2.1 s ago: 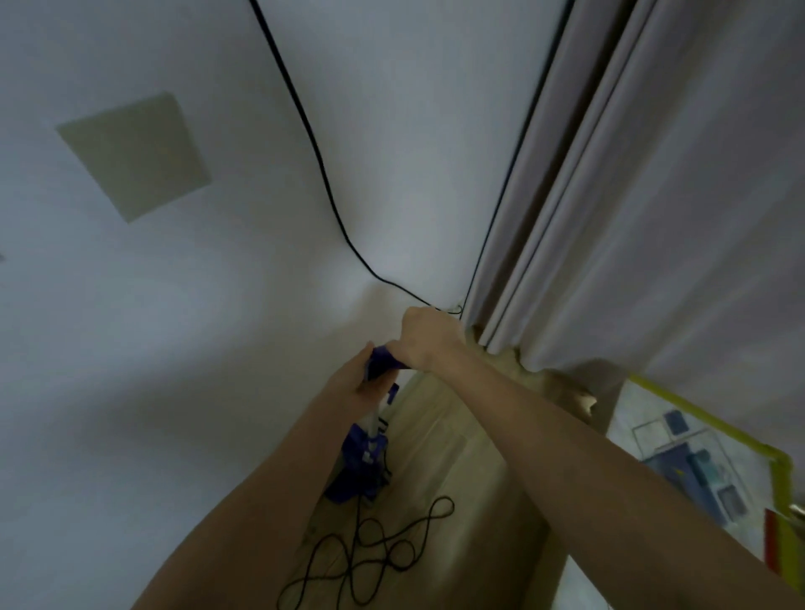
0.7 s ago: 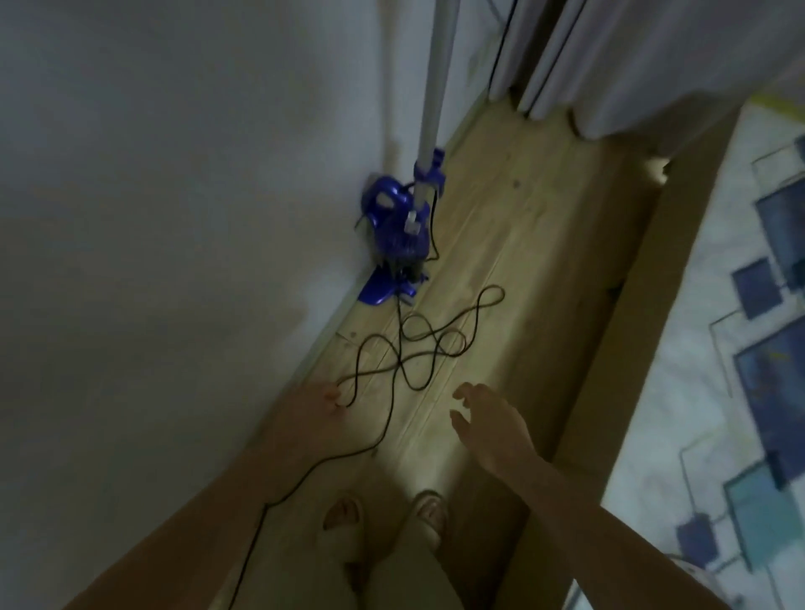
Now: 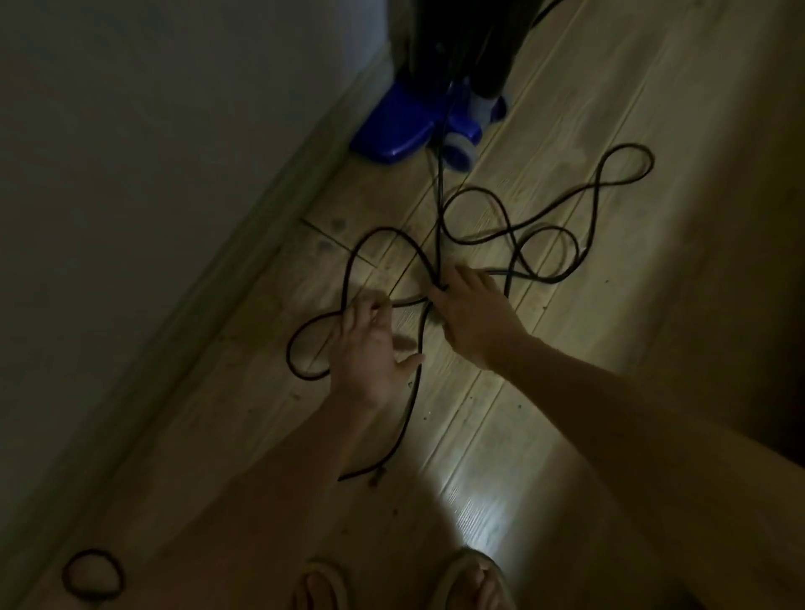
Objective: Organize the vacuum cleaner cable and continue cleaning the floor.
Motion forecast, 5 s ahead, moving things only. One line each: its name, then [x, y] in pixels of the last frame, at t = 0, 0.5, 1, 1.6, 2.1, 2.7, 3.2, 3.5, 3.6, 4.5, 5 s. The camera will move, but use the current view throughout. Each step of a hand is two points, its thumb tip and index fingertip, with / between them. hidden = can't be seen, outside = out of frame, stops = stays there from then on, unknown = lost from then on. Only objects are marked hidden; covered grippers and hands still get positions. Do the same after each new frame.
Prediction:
black power cord: [440, 264] [450, 272] [476, 280] hidden hidden hidden hidden hidden hidden hidden hidden
left hand: [424, 351]/[388, 302] [408, 333]/[399, 299] [404, 334]/[396, 337] unknown
right hand: [442, 318]/[425, 276] [466, 302]/[464, 265] [511, 298]/[493, 272] unknown

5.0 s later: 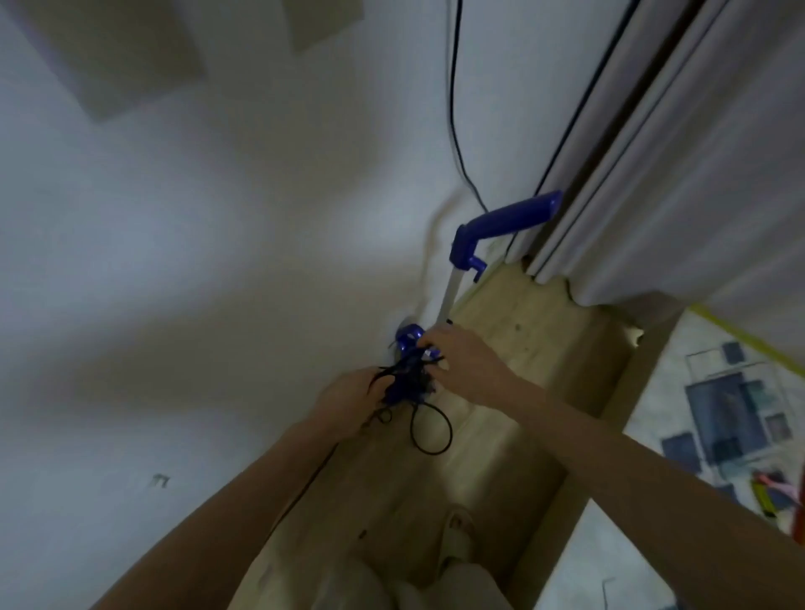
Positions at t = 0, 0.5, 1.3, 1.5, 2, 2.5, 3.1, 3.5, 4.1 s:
blue stick vacuum cleaner: [415, 342] [459, 318] [411, 428] [404, 466] [432, 519] [455, 506] [501, 536] [465, 529] outside
black power cord: [405, 380] [452, 318] [468, 412] [472, 463] [489, 492] [487, 541] [521, 585] [490, 580] outside
left hand: [390, 375]/[391, 393] [438, 314]/[428, 327] [461, 417]/[449, 398] [470, 461]/[449, 448] [482, 484]/[467, 476] [476, 513]/[454, 525] [502, 532]/[482, 568] [478, 533]/[458, 572] [415, 589]/outside
right hand: [428, 361]/[421, 347] [508, 237]/[516, 218] [527, 353]/[548, 327] [527, 404]/[556, 384] [575, 473]/[600, 459] [560, 464]/[586, 451] [605, 519]/[629, 506] [574, 498]/[599, 480] [551, 570]/[585, 547]

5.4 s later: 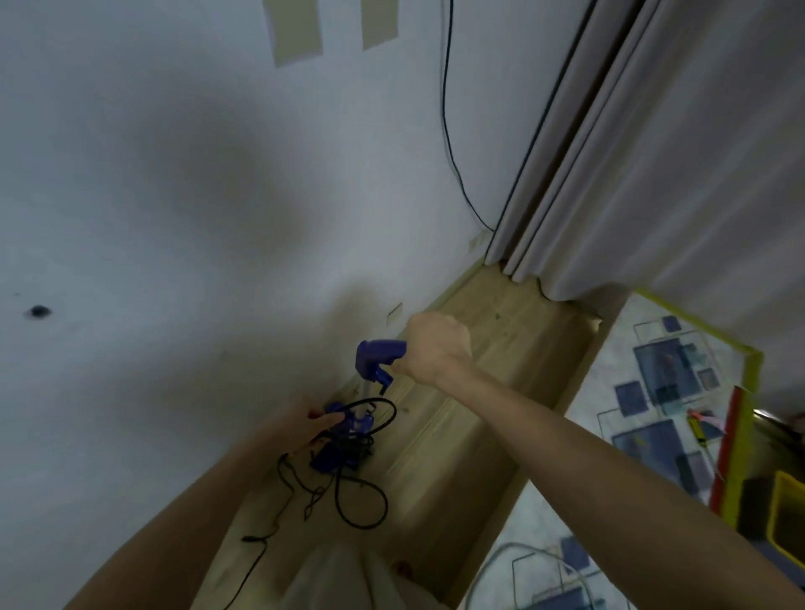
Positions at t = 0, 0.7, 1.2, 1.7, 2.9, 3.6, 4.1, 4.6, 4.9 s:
blue stick vacuum cleaner: [352, 428] [317, 431] [321, 433] [341, 443] [363, 456] [362, 462] [370, 426] [384, 436] [375, 428]
black power cord: [346, 443] [299, 438] [302, 432] [328, 443] [384, 430] [359, 426] [374, 408] [383, 409] [385, 414]
left hand: [341, 411]/[322, 434] [298, 403]/[285, 432] [299, 399]/[282, 429] [333, 395]/[321, 418] [388, 397]/[367, 427] [372, 396]/[344, 423] [375, 380]/[354, 404] [390, 379]/[371, 406] [383, 387]/[369, 415]
right hand: [403, 358]/[415, 344] [371, 351]/[382, 339] [363, 342]/[373, 330] [428, 391]/[451, 378] [465, 456]/[478, 450] [483, 438]/[502, 435] [461, 424]/[470, 407] [489, 428]/[499, 408] [475, 428]/[485, 413]

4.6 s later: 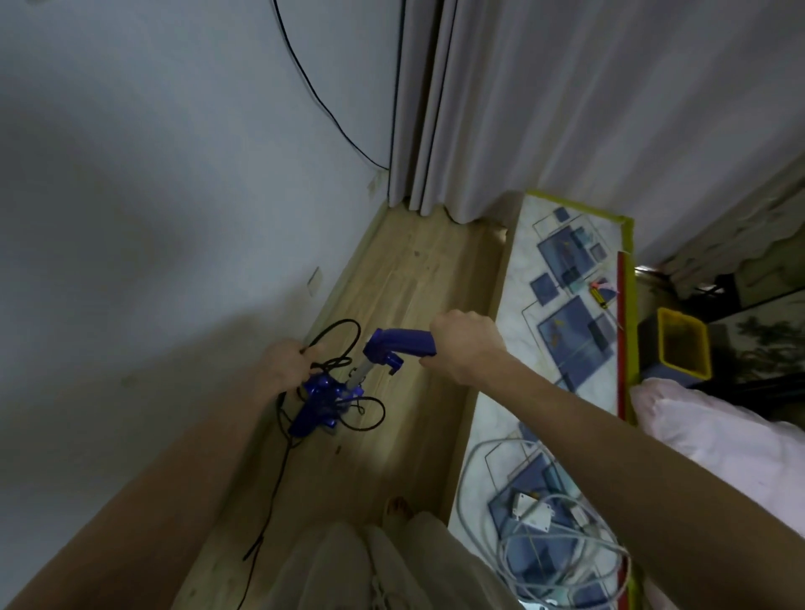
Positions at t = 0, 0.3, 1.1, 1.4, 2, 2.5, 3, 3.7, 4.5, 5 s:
blue stick vacuum cleaner: [330, 395] [318, 390] [231, 511] outside outside outside outside outside outside outside
black power cord: [323, 371] [328, 375] [221, 449] [185, 515] [199, 575] [192, 605] outside outside outside outside
left hand: [321, 341]/[310, 372] [317, 350]/[312, 381] [210, 415]/[200, 463] [182, 473]/[156, 528] [189, 531]/[170, 590] [189, 550]/outside [172, 585]/outside [174, 576]/outside [172, 560]/outside outside
right hand: [425, 351]/[430, 331] [413, 356]/[418, 340] [322, 445]/[337, 414] [291, 550]/[305, 511] [317, 557]/[325, 523] [333, 568]/[344, 529] [329, 576]/[340, 535] [322, 565]/[332, 532] [336, 562]/[346, 537] outside/[316, 603]

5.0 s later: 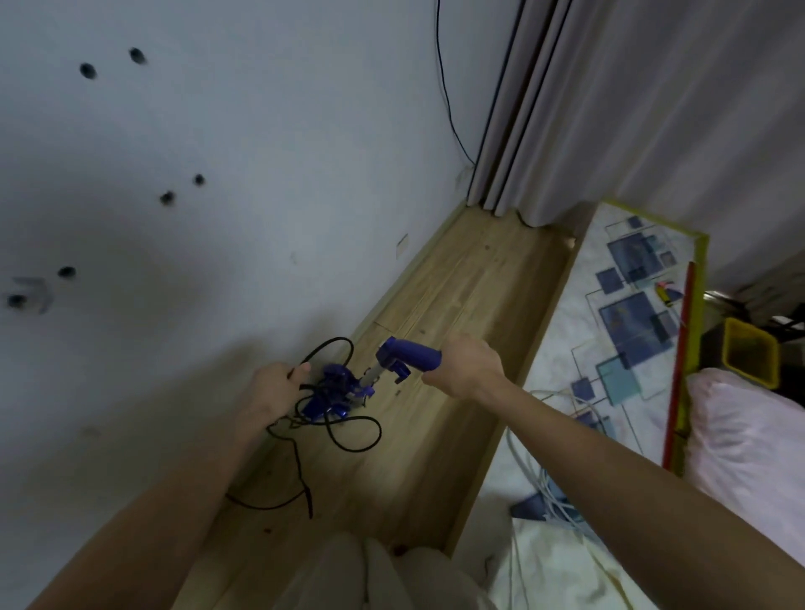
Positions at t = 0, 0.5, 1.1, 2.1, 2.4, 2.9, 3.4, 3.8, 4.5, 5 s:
blue stick vacuum cleaner: [341, 389] [219, 558] outside outside outside [207, 609] [193, 597] outside [175, 568] [253, 507]
black power cord: [316, 396] [155, 549] outside outside outside [153, 604] [160, 605] [174, 586] [135, 586] [218, 457]
left hand: [305, 362]/[296, 392] [154, 505]/[118, 560] [132, 571]/outside [143, 575]/outside [138, 572]/outside [144, 557]/[126, 608] [157, 548]/[136, 601] [172, 539]/[152, 592] [153, 521]/[130, 569] [213, 427]/[195, 465]
right hand: [429, 374]/[440, 354] [329, 547]/[348, 532] outside/[309, 609] [326, 557]/[344, 531] [341, 543]/[355, 511] [331, 517]/[347, 487] [342, 536]/[359, 506] [361, 570]/[379, 546] [324, 514]/[348, 501] [353, 404]/[381, 391]

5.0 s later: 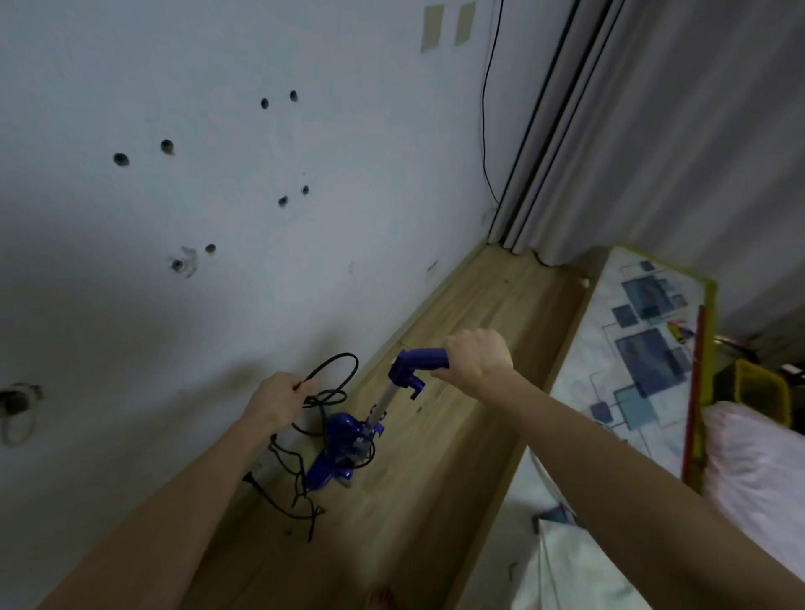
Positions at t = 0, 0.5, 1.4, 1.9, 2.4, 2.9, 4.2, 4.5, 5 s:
blue stick vacuum cleaner: [350, 439] [383, 412] [389, 389] [381, 394] [411, 390] [394, 368] [384, 349] [372, 373] [352, 414]
black power cord: [316, 402] [339, 380] [358, 365] [359, 377] [373, 364] [381, 374] [361, 351] [343, 336] [344, 344]
left hand: [311, 379]/[299, 405] [338, 355]/[326, 379] [357, 342]/[349, 364] [358, 352]/[347, 373] [374, 340]/[361, 362] [381, 345]/[372, 365] [358, 326]/[353, 346] [341, 316]/[331, 335] [354, 343]/[335, 346]
right hand: [433, 362]/[455, 355] [463, 347]/[484, 343] [471, 343]/[492, 339] [467, 357]/[485, 352] [501, 346]/[524, 346] [478, 334]/[499, 331] [454, 309]/[471, 299] [436, 311]/[451, 299] [463, 373]/[482, 374]

